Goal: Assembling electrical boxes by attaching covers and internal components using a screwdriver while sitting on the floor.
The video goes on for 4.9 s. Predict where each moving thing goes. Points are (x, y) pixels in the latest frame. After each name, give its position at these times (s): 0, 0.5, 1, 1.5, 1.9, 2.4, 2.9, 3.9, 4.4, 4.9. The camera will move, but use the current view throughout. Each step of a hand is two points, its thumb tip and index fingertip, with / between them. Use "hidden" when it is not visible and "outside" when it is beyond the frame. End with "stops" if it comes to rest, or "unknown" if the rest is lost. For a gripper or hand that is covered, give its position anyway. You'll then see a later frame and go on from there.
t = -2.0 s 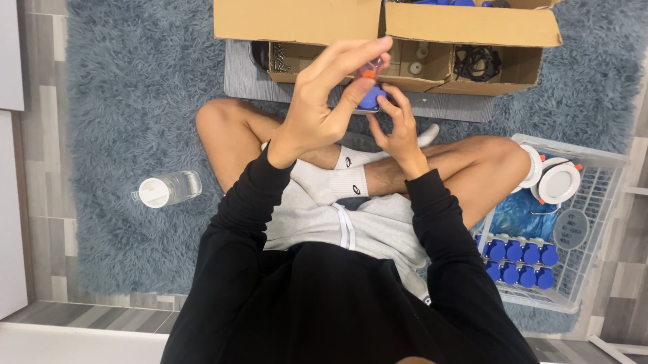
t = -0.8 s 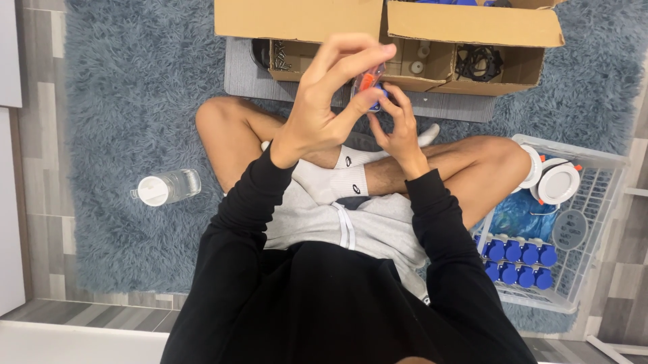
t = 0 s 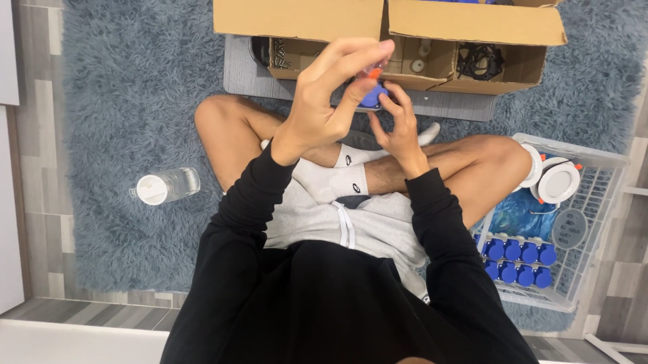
orange-handled screwdriver: (374, 73) (371, 72) (373, 70) (371, 74) (367, 77) (370, 83) (375, 88) (373, 92) (374, 92) (327, 72)
white electrical box with blue cover: (371, 97) (371, 97) (370, 96) (369, 101) (371, 99) (371, 99) (370, 100) (367, 102) (366, 104) (357, 100)
left hand: (377, 81)/(388, 49) (373, 78)/(388, 47) (379, 82)/(384, 49) (377, 82)/(381, 50) (382, 87)/(384, 53) (385, 91)/(388, 57) (391, 95)/(393, 63) (389, 106)/(394, 68) (384, 110)/(392, 65) (379, 115)/(406, 84)
right hand: (372, 113)/(382, 94) (371, 113)/(381, 95) (371, 115)/(380, 96) (369, 116)/(379, 98) (368, 116)/(379, 97) (370, 116)/(379, 96) (369, 116)/(380, 101) (371, 117)/(380, 98) (372, 117)/(380, 98) (375, 118)/(378, 111)

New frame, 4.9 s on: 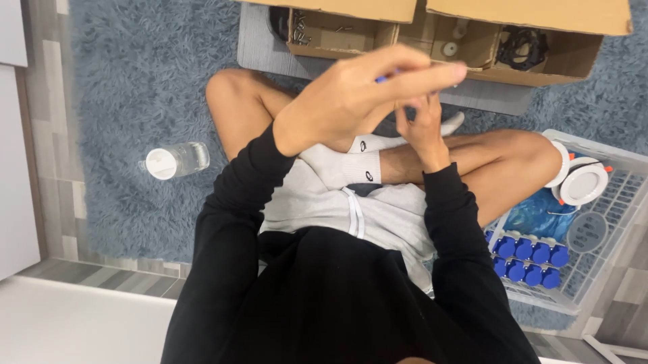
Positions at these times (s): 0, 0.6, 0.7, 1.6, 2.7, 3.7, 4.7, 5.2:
orange-handled screwdriver: (359, 49) (295, 16) (299, 24) (323, 19) (305, 85) (316, 97) (298, 67) (310, 52)
white electrical box with blue cover: (383, 81) (389, 81) (391, 79) stops
small metal screw: hidden hidden hidden hidden (403, 102) (396, 116) (361, 91) (365, 81)
left hand: (411, 102)/(450, 69) (291, 13)/outside (296, 21)/outside (339, 21)/outside (287, 77)/(197, 39) (305, 93)/(226, 46) (301, 68)/(230, 14) (319, 57)/(265, 2)
right hand: (399, 102)/(404, 95) (392, 99)/(404, 81) (392, 98)/(404, 80) (392, 96)/(406, 77) (401, 107)/(407, 78) (393, 122)/(402, 118) (371, 90)/(372, 87) (373, 93)/(376, 91)

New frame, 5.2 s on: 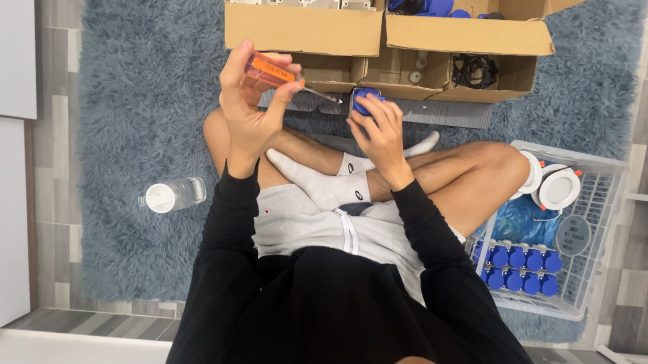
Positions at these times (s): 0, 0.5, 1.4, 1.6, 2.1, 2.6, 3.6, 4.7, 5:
orange-handled screwdriver: (292, 82) (318, 69) (364, 54) (362, 51) (364, 54) (365, 54) stops
left hand: (300, 87)/(252, 45) (325, 72)/(301, 45) (364, 49)/(372, 14) (376, 60)/(375, 18) (381, 60)/(383, 24) (382, 60)/(383, 22) (385, 64)/(383, 20) (382, 59)/(384, 17) (379, 61)/(385, 21)
right hand: (351, 118)/(353, 116) (354, 121)/(360, 129) stops

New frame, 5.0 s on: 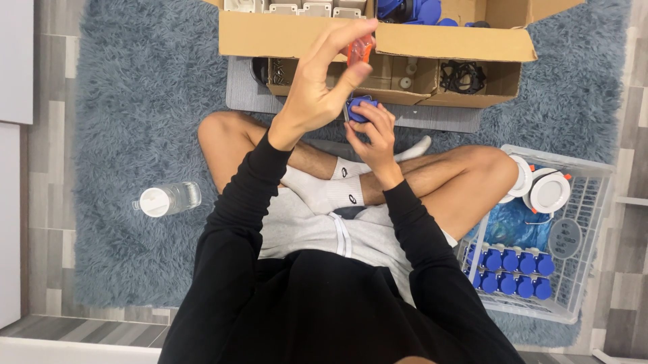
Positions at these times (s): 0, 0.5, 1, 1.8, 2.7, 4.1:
orange-handled screwdriver: (358, 56) (355, 60) (358, 58) (358, 59) (361, 54) (446, 329)
left hand: (369, 65)/(373, 26) (375, 72)/(369, 26) (372, 68)/(371, 27) (367, 60)/(374, 26) (368, 65)/(369, 15) (437, 350)/(457, 354)

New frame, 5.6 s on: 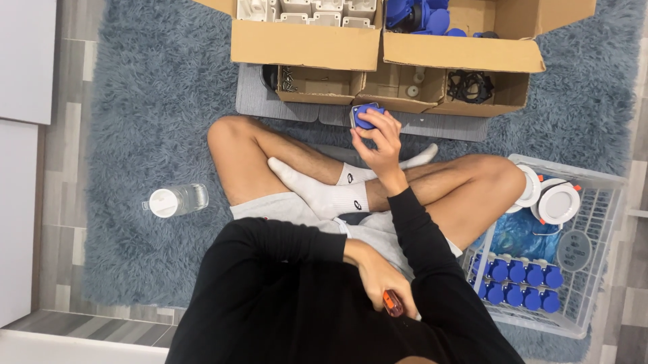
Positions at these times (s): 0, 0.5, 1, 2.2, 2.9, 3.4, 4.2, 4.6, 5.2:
orange-handled screwdriver: (392, 301) (363, 286) (372, 244) (344, 234) stops
white electrical box with blue cover: (366, 116) (366, 118) (366, 112) (361, 173) (371, 178) (369, 175) (362, 178) stops
left hand: (377, 308)/(399, 322) (353, 291)/(359, 292) (372, 258)/(377, 236) (351, 173)/(357, 156) (365, 181)/(370, 157) (367, 200)/(367, 157) (359, 192)/(358, 166) (356, 193)/(355, 155) (357, 189)/(359, 158)
right hand: (354, 130)/(358, 137) (354, 130)/(358, 137) (351, 125)/(374, 107) (358, 191)/(377, 153) (369, 190)/(375, 165) (379, 175)/(375, 156) (380, 172)/(373, 154) (361, 189)/(369, 160) (367, 183)/(369, 162)

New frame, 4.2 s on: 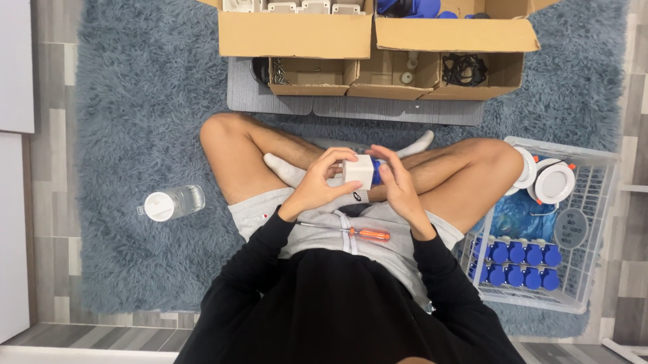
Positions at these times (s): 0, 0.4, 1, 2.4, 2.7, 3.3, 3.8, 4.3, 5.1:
left hand: (359, 187)/(357, 160) (356, 188)/(353, 149) (357, 183)/(358, 151) (359, 188)/(359, 158) (355, 180)/(354, 149) (356, 187)/(356, 153) (359, 194)/(358, 153) (348, 168)/(355, 150) (354, 180)/(350, 147)
right hand: (380, 165)/(372, 147) (360, 183)/(367, 153) (367, 176)/(368, 155) (372, 168)/(370, 147) (359, 184)/(370, 150) (363, 179)/(364, 155) (369, 174)/(369, 149) (357, 188)/(361, 162) (361, 184)/(370, 147)

